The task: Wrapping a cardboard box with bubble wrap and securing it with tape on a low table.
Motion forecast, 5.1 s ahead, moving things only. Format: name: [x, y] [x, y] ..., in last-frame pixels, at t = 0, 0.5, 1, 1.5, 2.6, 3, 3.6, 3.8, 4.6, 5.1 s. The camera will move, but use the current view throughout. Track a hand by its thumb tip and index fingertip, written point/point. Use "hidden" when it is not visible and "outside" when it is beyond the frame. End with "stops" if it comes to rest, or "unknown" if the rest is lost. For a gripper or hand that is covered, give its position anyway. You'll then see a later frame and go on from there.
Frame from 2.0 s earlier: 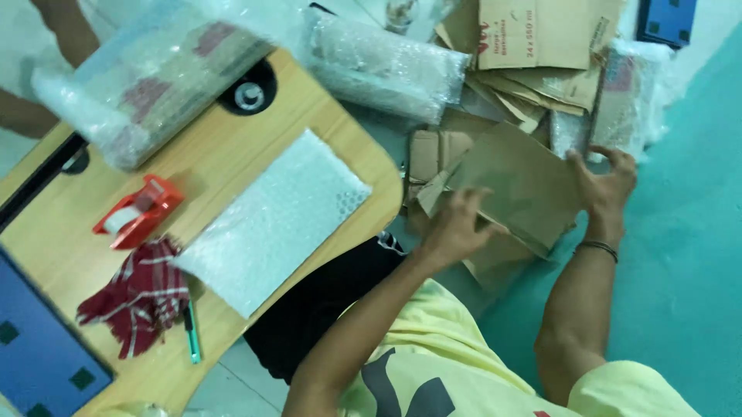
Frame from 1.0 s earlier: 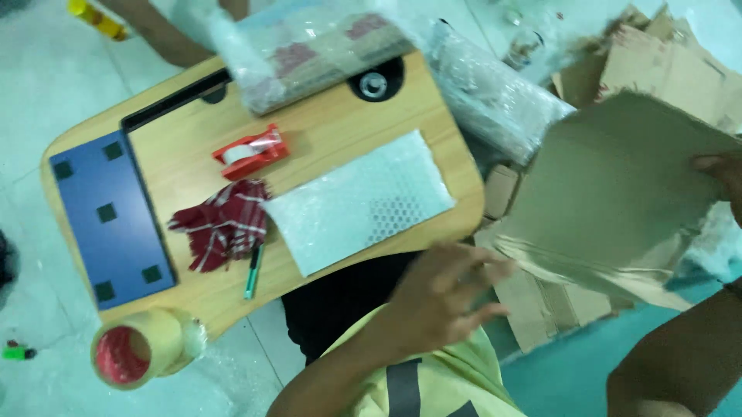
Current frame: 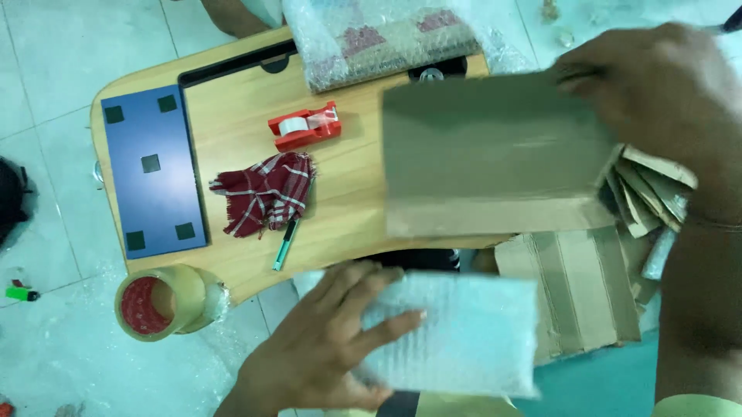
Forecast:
brown cardboard sheet with blue lettering: [499, 156] [420, 209] [409, 214] [413, 220] [407, 208] [408, 208] [408, 207] [405, 209] [401, 205] [408, 206]
flat white bubble-wrapped package: [435, 332] [411, 215] [414, 213] [406, 218] [407, 225] hidden hidden hidden hidden hidden
left hand: [390, 384]/[419, 310] [394, 263]/[407, 197] [400, 256]/[398, 198] [400, 255]/[379, 205] [385, 273]/[371, 190] [390, 279]/[372, 194] [389, 234]/[371, 201] [387, 231]/[368, 203] [356, 221]/[355, 196] [203, 305]/[161, 304]
right hand: [584, 75]/[571, 65] [447, 138]/[438, 129] [424, 148]/[419, 138] [427, 212]/[414, 160] [436, 255]/[420, 189] [439, 243]/[423, 194] [437, 231]/[423, 190] [423, 246]/[408, 185] [394, 245]/[393, 191] [392, 247]/[394, 195]

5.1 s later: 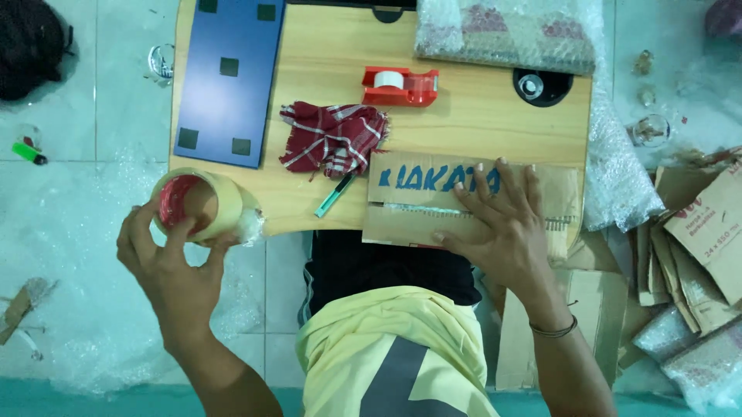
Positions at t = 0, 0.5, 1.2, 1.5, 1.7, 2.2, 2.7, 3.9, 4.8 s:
clear packing tape roll with red core: [197, 205] [432, 165] [505, 156] [483, 155] [487, 155] [486, 155] [489, 156] [488, 160] [488, 166]
left hand: [237, 233]/[198, 218] [428, 226]/[420, 184] [496, 198]/[487, 170] [487, 201]/[488, 173] [498, 202]/[494, 172] [479, 193]/[486, 177] [460, 190]/[485, 170] [455, 203]/[484, 180] [450, 202]/[483, 179]
right hand: [439, 238]/[460, 189] [442, 241]/[457, 196] [524, 203]/[516, 178] [504, 181]/[501, 163] [487, 191]/[498, 175] [528, 175]/[499, 174] [518, 180]/[490, 185] [516, 173]/[494, 190] [513, 192]/[499, 201]

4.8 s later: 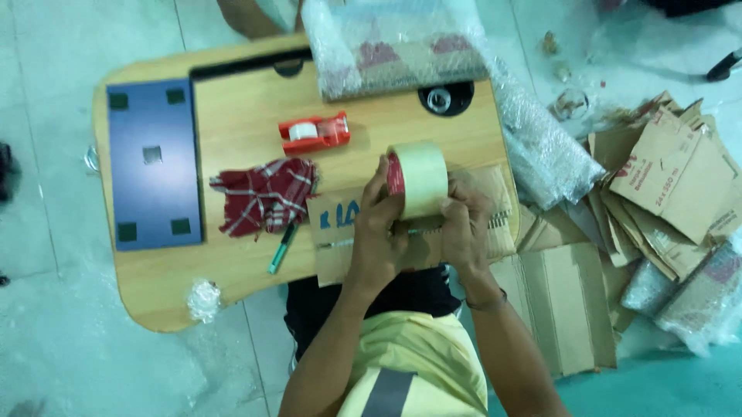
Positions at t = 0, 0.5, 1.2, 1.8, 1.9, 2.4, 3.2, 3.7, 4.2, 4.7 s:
left hand: [394, 220]/[417, 192] [399, 217]/[423, 190] [402, 211]/[421, 191] [417, 211]/[417, 195] [415, 209]/[416, 193] [411, 211]/[418, 198] [405, 214]/[419, 197] [411, 208]/[419, 192] [405, 216]/[418, 194] [406, 212]/[420, 194]
right hand: [445, 198]/[437, 209] [444, 200]/[439, 216] [438, 211]/[432, 200] [441, 193]/[443, 192] [439, 193]/[438, 192] [438, 194]/[438, 197] [439, 199]/[435, 203] [429, 194]/[434, 196] [428, 206]/[431, 205] [426, 201]/[429, 188]

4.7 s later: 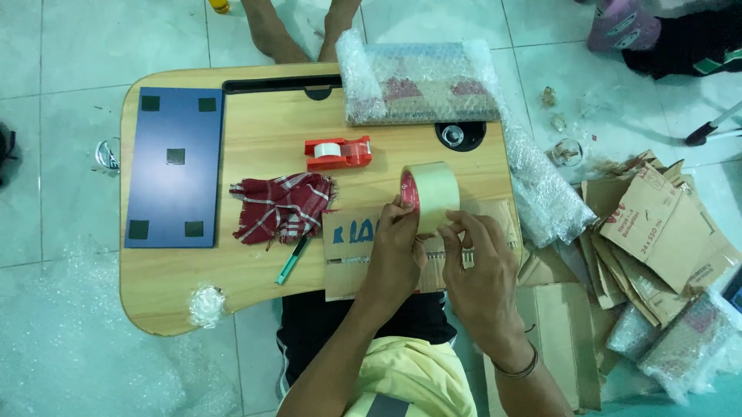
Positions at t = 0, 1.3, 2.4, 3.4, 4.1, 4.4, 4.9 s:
clear packing tape roll with red core: [430, 198] [427, 194] [360, 248] [357, 254] [397, 237] [424, 228] [445, 225]
left hand: [419, 233]/[434, 216] [423, 227]/[430, 221] [367, 279]/[360, 258] [372, 290]/[338, 260] [408, 260]/[402, 237] [429, 243]/[421, 236] [452, 237]/[440, 226]
right hand: [444, 223]/[447, 211] [445, 227]/[434, 234] [371, 199]/[364, 202] [361, 205]/[355, 205] [407, 186]/[399, 189] [449, 192]/[442, 195] [483, 193]/[471, 198]

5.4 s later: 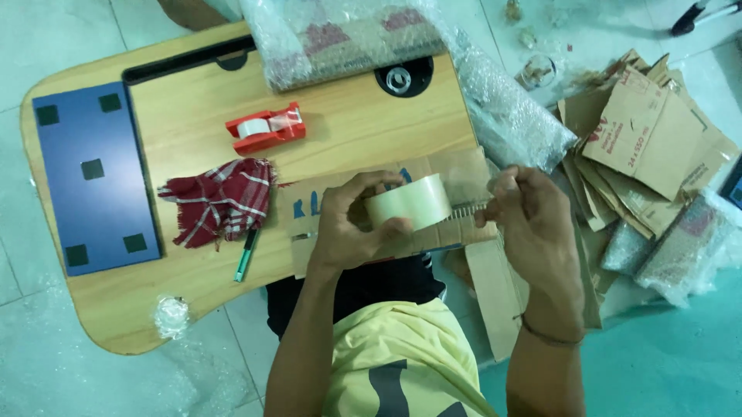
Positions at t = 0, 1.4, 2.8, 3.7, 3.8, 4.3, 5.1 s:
brown cardboard sheet with blue lettering: [390, 213] [390, 213] [380, 212] [373, 205] stops
clear packing tape roll with red core: [408, 205] [426, 214] [424, 214] [429, 206] [426, 205] [408, 199] [403, 209]
left hand: [414, 224]/[400, 184] [426, 236]/[437, 203] [418, 236]/[439, 201] [406, 229]/[452, 194] [407, 226]/[455, 189] [404, 236]/[419, 167] [408, 246]/[382, 207]
right hand: [508, 177]/[491, 179] [490, 201]/[487, 202] [484, 214]/[476, 197] [455, 134]/[461, 113] [454, 133]/[460, 112] [451, 132]/[460, 111] [429, 123]/[438, 111]

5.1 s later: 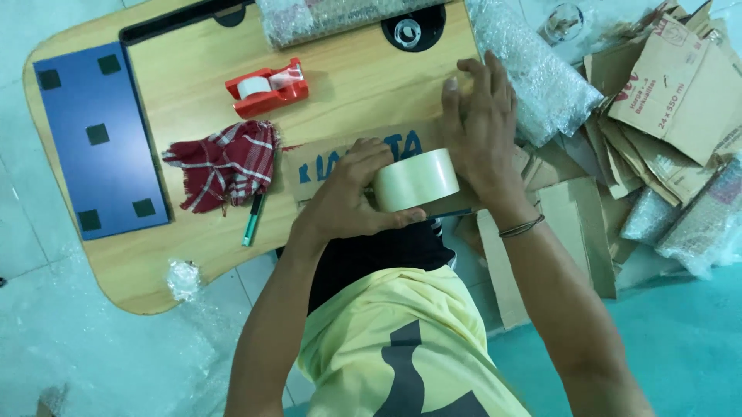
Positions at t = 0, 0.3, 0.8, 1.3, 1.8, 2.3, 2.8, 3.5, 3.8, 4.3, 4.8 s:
clear packing tape roll with red core: [416, 181] [418, 179] [391, 180] [401, 181] [405, 181] [399, 184] [386, 186] [365, 178] [362, 175] [368, 180] [359, 181]
left hand: [421, 221]/[394, 179] [410, 202]/[399, 182] [408, 196]/[390, 186] [420, 197]/[401, 188] [431, 185]/[405, 185] [436, 169]/[392, 195] [405, 180]/[391, 190] [375, 170]/[350, 187] [375, 159]/[352, 177] [390, 173]/[348, 189] [371, 182]/[352, 193]
right hand: [448, 86]/[458, 71] [447, 82]/[463, 66] [445, 86]/[464, 67] [462, 79]/[474, 62] [439, 100]/[461, 78] [437, 97]/[460, 77] [412, 100]/[440, 74] [407, 97]/[437, 70] [405, 101]/[436, 70] [386, 104]/[409, 80] [383, 105]/[403, 79]

